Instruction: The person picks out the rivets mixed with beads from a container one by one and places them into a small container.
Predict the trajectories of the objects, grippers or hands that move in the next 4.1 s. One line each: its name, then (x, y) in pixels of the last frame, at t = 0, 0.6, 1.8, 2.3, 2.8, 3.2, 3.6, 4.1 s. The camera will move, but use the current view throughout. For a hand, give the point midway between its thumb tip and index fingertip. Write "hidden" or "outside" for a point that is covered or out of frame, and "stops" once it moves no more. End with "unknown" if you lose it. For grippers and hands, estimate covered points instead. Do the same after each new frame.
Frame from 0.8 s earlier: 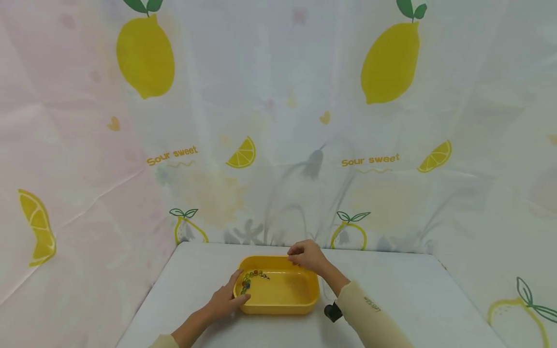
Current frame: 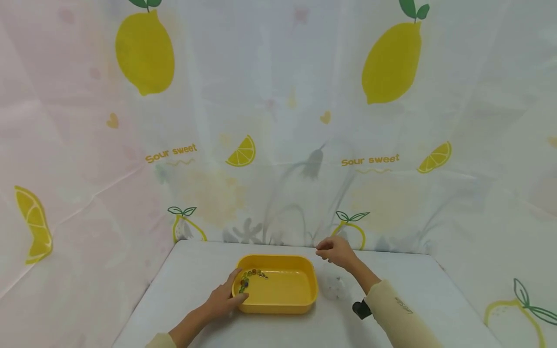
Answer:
small metal rivet: (317, 252) (331, 262) (340, 264) hidden hidden hidden hidden hidden
right hand: (312, 253) (328, 264) (337, 264) (369, 253) (374, 257) (354, 249) (333, 246) (303, 250)

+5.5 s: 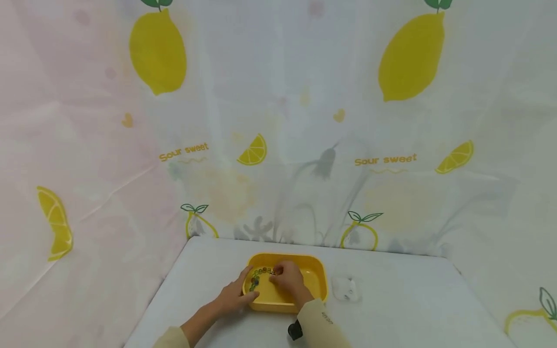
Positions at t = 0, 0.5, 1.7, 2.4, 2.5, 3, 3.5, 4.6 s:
small metal rivet: hidden hidden (274, 272) (273, 271) (272, 271) (279, 269) (287, 262) (340, 259)
right hand: (266, 277) (268, 278) (271, 276) (268, 271) (268, 273) (273, 271) (281, 264) (337, 259)

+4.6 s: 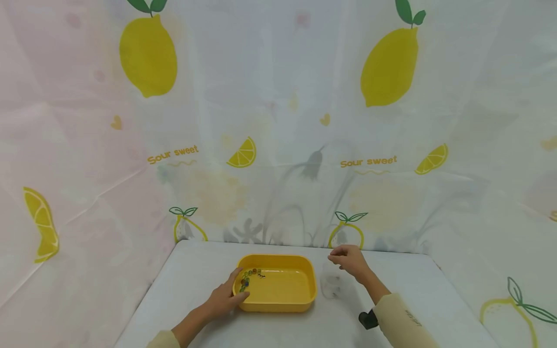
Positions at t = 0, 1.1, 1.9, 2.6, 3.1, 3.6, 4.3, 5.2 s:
right hand: (325, 257) (330, 267) (354, 257) (346, 261) (314, 256) (289, 262) (273, 272) (268, 273)

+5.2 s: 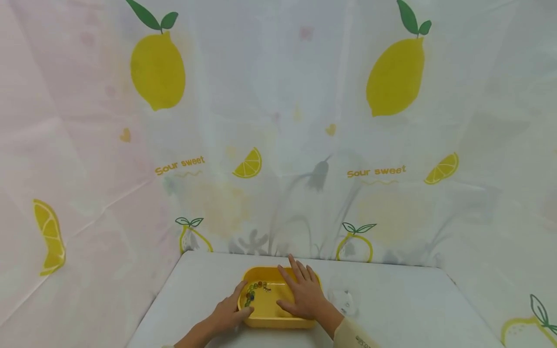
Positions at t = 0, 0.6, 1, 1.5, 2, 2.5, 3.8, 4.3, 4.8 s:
small metal rivet: hidden hidden hidden hidden hidden hidden (270, 290) (272, 286) (278, 279)
right hand: (274, 285) (269, 286) (266, 287) (262, 292) (265, 292) (266, 293) (266, 292) (268, 289) (273, 281)

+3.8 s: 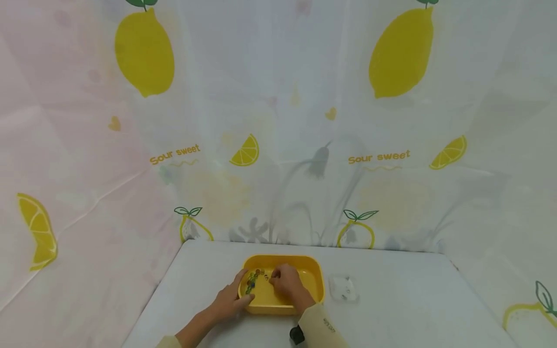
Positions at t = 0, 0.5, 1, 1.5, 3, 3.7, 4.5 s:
small metal rivet: (271, 279) (272, 276) (278, 269) (291, 270) (333, 269) (347, 275) hidden
right hand: (266, 281) (268, 279) (273, 271) (287, 269) (329, 271) (343, 277) (344, 264)

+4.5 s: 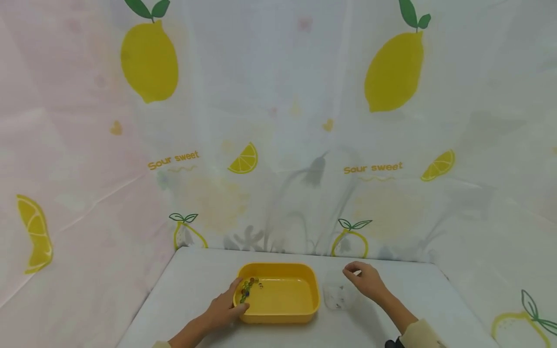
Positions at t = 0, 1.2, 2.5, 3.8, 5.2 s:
right hand: (339, 272) (353, 271) (332, 264) (292, 271) (256, 286)

